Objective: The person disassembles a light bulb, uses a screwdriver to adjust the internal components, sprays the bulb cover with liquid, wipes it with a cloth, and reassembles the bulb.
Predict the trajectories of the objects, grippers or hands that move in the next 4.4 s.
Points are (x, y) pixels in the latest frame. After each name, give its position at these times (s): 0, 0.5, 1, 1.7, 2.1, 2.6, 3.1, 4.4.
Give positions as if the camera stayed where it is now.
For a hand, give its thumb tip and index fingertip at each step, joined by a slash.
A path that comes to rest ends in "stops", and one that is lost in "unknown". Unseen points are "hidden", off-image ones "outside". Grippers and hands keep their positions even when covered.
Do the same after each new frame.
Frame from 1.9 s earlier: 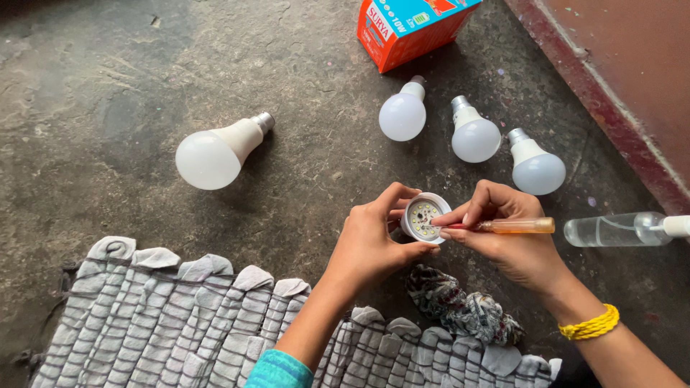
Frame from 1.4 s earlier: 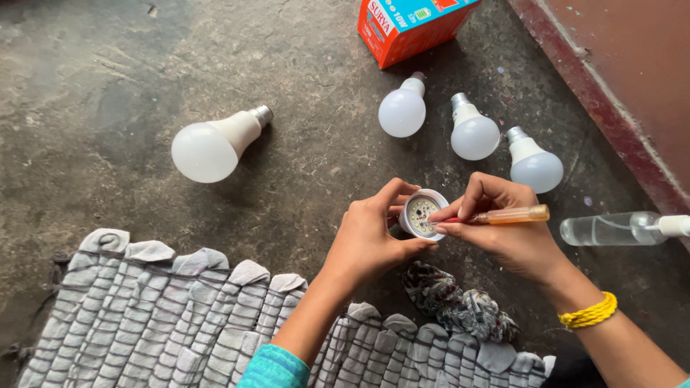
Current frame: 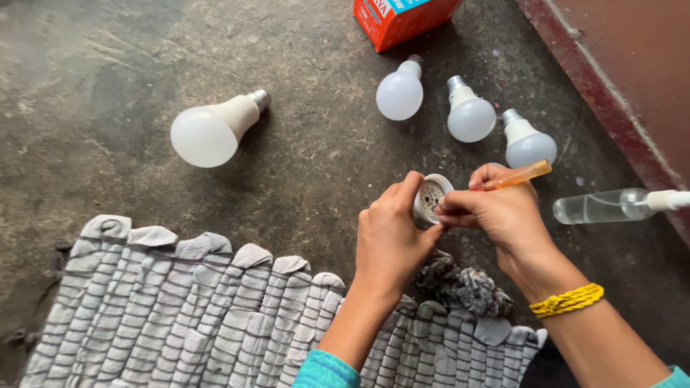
orange-handled screwdriver: (501, 181) (520, 208) (508, 185) (499, 199) (500, 202) (492, 196) (486, 187) (506, 206)
right hand: (449, 193)/(475, 188) (472, 201)/(479, 195) (472, 192)/(467, 186) (457, 206)/(460, 204) (462, 210)/(463, 210) (455, 210)/(458, 204) (440, 205)/(457, 203) (456, 206)/(473, 203)

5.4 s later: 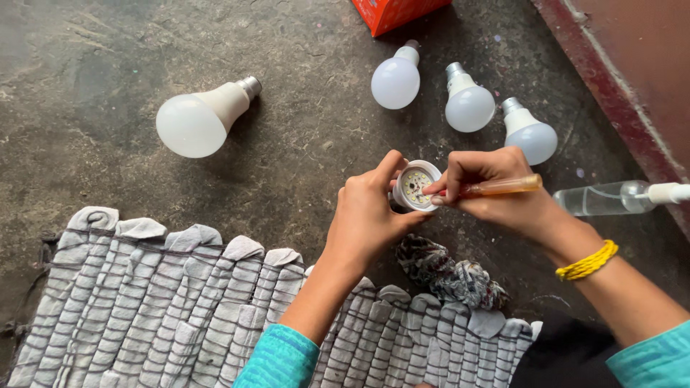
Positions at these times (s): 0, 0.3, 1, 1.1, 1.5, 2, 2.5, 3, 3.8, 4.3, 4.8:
white bulb body with LED board: (417, 186) (416, 187) (423, 187) (424, 187) (422, 181) (422, 183) (425, 185) (425, 187) (432, 192) stops
orange-handled screwdriver: (487, 189) (484, 194) (497, 187) (501, 185) (516, 199) (507, 178) (498, 179) (492, 172) (488, 173) (492, 183) (515, 202)
left hand: (432, 212)/(405, 171) (436, 208)/(402, 174) (443, 205)/(412, 180) (442, 208)/(412, 175) (441, 208)/(407, 174) (441, 210)/(408, 175) (444, 213)/(411, 178) (445, 212)/(412, 178) (448, 213)/(418, 178) (449, 208)/(420, 178) (449, 216)/(419, 178)
right hand: (445, 195)/(459, 197) (438, 195)/(453, 198) (441, 191)/(464, 189) (445, 190)/(467, 184) (471, 192)/(485, 187) (474, 181)/(493, 169) (464, 192)/(490, 168) (456, 187)/(480, 165) (456, 187)/(473, 175) (453, 183)/(478, 186) (480, 197)/(502, 183)

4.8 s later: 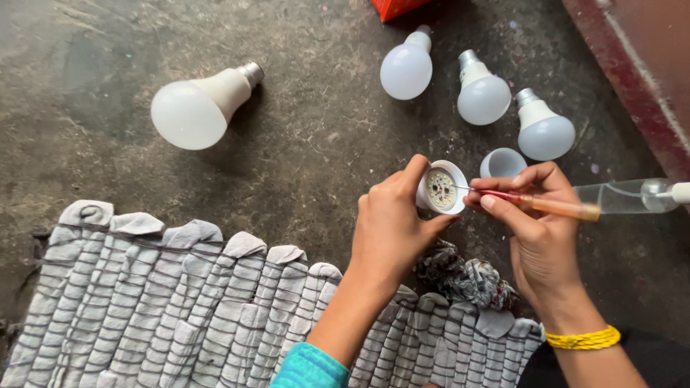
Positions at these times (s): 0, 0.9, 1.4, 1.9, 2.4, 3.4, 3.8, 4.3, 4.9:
white bulb body with LED board: (442, 188) (442, 186) (444, 189) (453, 189) (463, 175) (422, 168) (409, 192) stops
orange-handled screwdriver: (528, 202) (514, 177) (507, 170) (521, 169) (546, 219) hidden hidden (554, 215) (554, 215)
translucent dome bulb cover: (502, 166) (502, 166) (502, 166) (502, 166) (502, 166) (521, 154) (517, 147) (515, 159) (452, 175)
clear spray bottle: (636, 196) (636, 196) (636, 196) (636, 196) (636, 196) (636, 196) (636, 196) (636, 196) (622, 182)
left hand: (457, 216)/(427, 175) (457, 214)/(424, 174) (455, 212)/(423, 174) (458, 214)/(436, 174) (467, 200)/(437, 166) (433, 216)/(424, 134) (545, 194)/(504, 98) (542, 185)/(500, 118) (474, 195)/(440, 148)
right hand: (491, 195)/(514, 181) (470, 188)/(489, 170) (463, 187)/(468, 183) (482, 179)/(488, 172) (537, 236)/(546, 224) (521, 185)/(524, 173) (513, 185)/(515, 163) (634, 184)/outside (591, 185)/outside

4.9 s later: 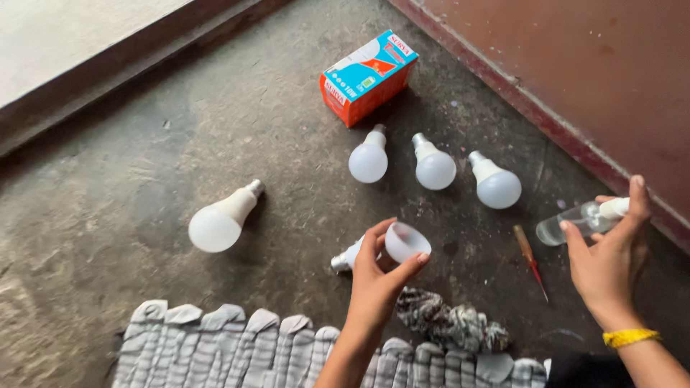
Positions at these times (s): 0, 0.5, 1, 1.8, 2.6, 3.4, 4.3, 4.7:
translucent dome bulb cover: (406, 244) (408, 243) (406, 254) (407, 257) (408, 253) (392, 242) (358, 244) (397, 259)
clear spray bottle: (582, 220) (528, 245) (465, 308) (476, 327) (480, 331) (607, 224) (592, 232) (592, 232)
mottled grey cloth rag: (451, 321) (451, 321) (451, 321) (451, 321) (451, 321) (451, 321) (451, 291) (417, 236)
left hand: (426, 258)/(398, 222) (417, 259)/(398, 227) (420, 284)/(399, 233) (418, 286)/(409, 232) (421, 283)/(399, 229) (403, 258)/(379, 223) (341, 245)/(349, 223) (400, 277)/(388, 229)
right hand: (563, 226)/(640, 177) (537, 216)/(555, 165) (431, 303)/(432, 233) (456, 319)/(442, 244) (470, 315)/(450, 236) (592, 208)/(625, 193) (472, 289)/(458, 263) (455, 230)/(455, 204)

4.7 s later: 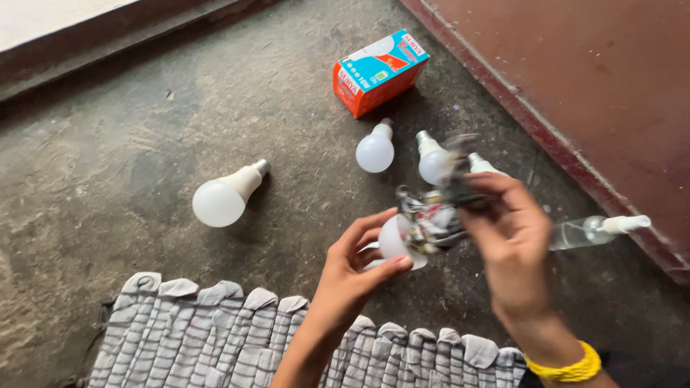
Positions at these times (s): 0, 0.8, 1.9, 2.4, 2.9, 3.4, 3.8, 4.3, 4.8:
translucent dome bulb cover: (399, 241) (393, 233) (404, 249) (381, 240) (409, 249) (395, 234) (422, 217) (427, 237) (419, 244)
mottled grey cloth rag: (437, 210) (419, 248) (423, 277) (448, 249) (428, 271) (467, 225) (422, 191) (393, 218) (376, 217)
left hand: (405, 257)/(393, 211) (405, 265)/(402, 208) (413, 282)/(405, 221) (394, 267)/(394, 217) (407, 254)/(400, 224) (405, 245)/(385, 219) (421, 227)/(423, 209) (436, 256)/(437, 250) (423, 261)/(423, 249)
right hand: (462, 215)/(465, 190) (428, 261)/(405, 243) (433, 268)/(403, 261) (477, 242)/(449, 229) (431, 255)/(411, 241) (496, 216)/(483, 215) (453, 199)/(433, 183) (429, 201)/(406, 211) (406, 201)/(391, 219)

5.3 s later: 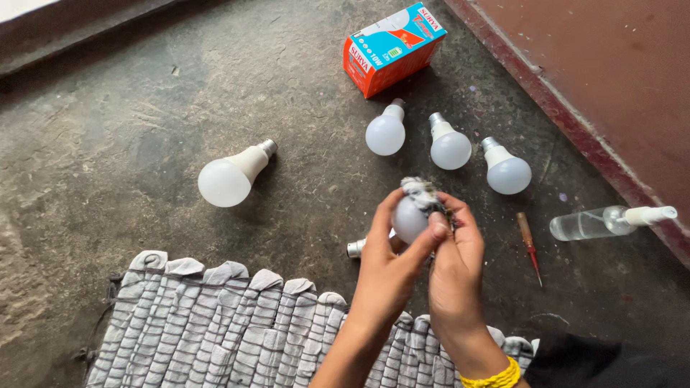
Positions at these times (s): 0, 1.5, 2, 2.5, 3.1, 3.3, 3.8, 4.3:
translucent dome bulb cover: (411, 219) (398, 209) (377, 231) (384, 229) (393, 226) (390, 208) stops
mottled grey cloth rag: (425, 198) (419, 239) (442, 219) (394, 193) (394, 193) (408, 244) (435, 261) (456, 274)
left hand: (428, 228)/(409, 195) (400, 195)/(409, 196) (352, 199)/(381, 206) (368, 178)/(395, 180) (375, 192)/(390, 192) (391, 201)/(392, 194) (381, 180)/(395, 198) (379, 178)/(384, 176)
right hand: (441, 213)/(433, 196) (419, 257)/(388, 220) (461, 224)/(447, 192) (383, 297)/(380, 215) (406, 243)/(387, 204) (398, 246)/(397, 210) (419, 248)/(394, 207) (453, 275)/(444, 237)

